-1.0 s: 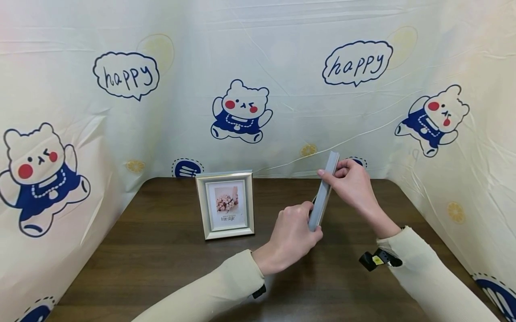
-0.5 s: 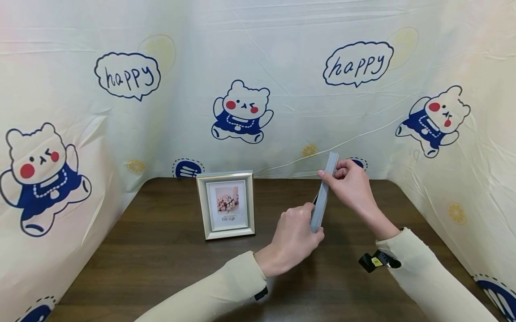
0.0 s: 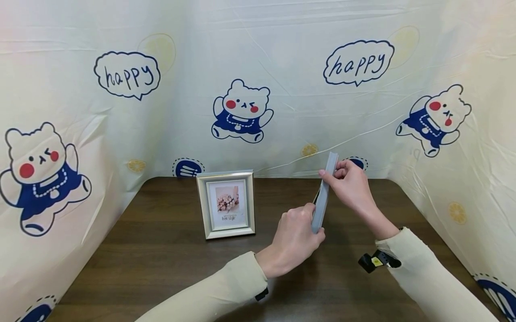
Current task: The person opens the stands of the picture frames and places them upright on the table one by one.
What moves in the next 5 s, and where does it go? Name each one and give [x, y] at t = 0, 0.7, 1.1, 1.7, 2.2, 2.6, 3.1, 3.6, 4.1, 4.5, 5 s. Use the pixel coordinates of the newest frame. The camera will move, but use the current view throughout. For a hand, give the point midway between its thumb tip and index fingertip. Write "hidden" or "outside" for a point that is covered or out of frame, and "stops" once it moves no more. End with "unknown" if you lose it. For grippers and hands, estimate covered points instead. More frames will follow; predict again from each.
left hand: [314, 223] [315, 221] [316, 222] [301, 205] [308, 211] [308, 211] [308, 211] [306, 210] [303, 208] [303, 207] [298, 205]

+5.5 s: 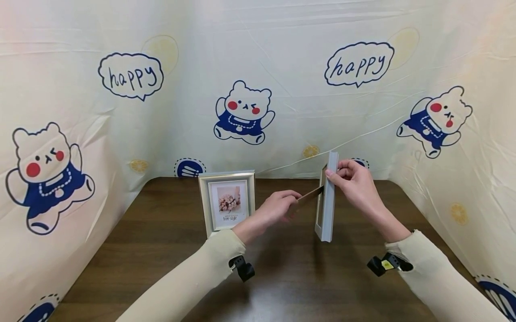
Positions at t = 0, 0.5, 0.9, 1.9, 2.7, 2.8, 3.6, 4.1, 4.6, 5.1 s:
left hand: [292, 200] [288, 198] [288, 197] [304, 194] [320, 218] [320, 218] [318, 218] [317, 216] [314, 216] [312, 222]

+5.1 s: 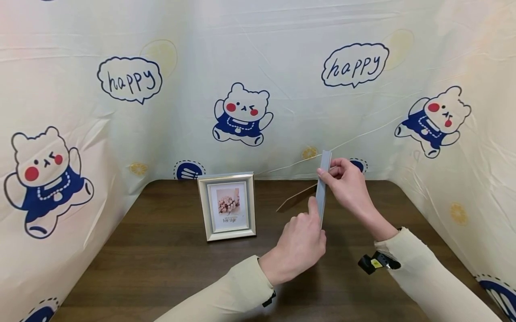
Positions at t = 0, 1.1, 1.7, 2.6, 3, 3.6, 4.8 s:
left hand: [313, 218] [311, 217] [310, 215] [304, 211] [303, 210] [300, 210] [298, 209]
right hand: [316, 169] [312, 168] [308, 168] [303, 166] [303, 165] [308, 165] [336, 165]

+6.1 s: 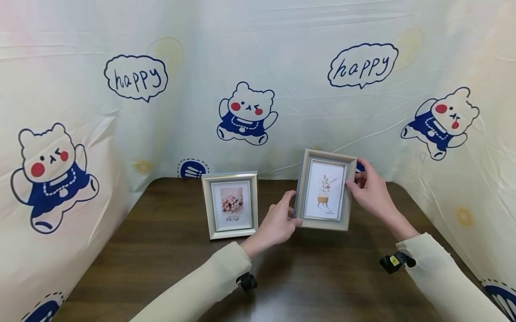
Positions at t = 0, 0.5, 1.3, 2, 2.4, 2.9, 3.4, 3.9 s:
silver-gray picture frame with potted plant print: [327, 191] [322, 193] [317, 198] [316, 202] stops
left hand: [292, 207] [288, 206] [283, 212] [282, 216] stops
right hand: [345, 170] [343, 172] [337, 179] [336, 183] [335, 184] stops

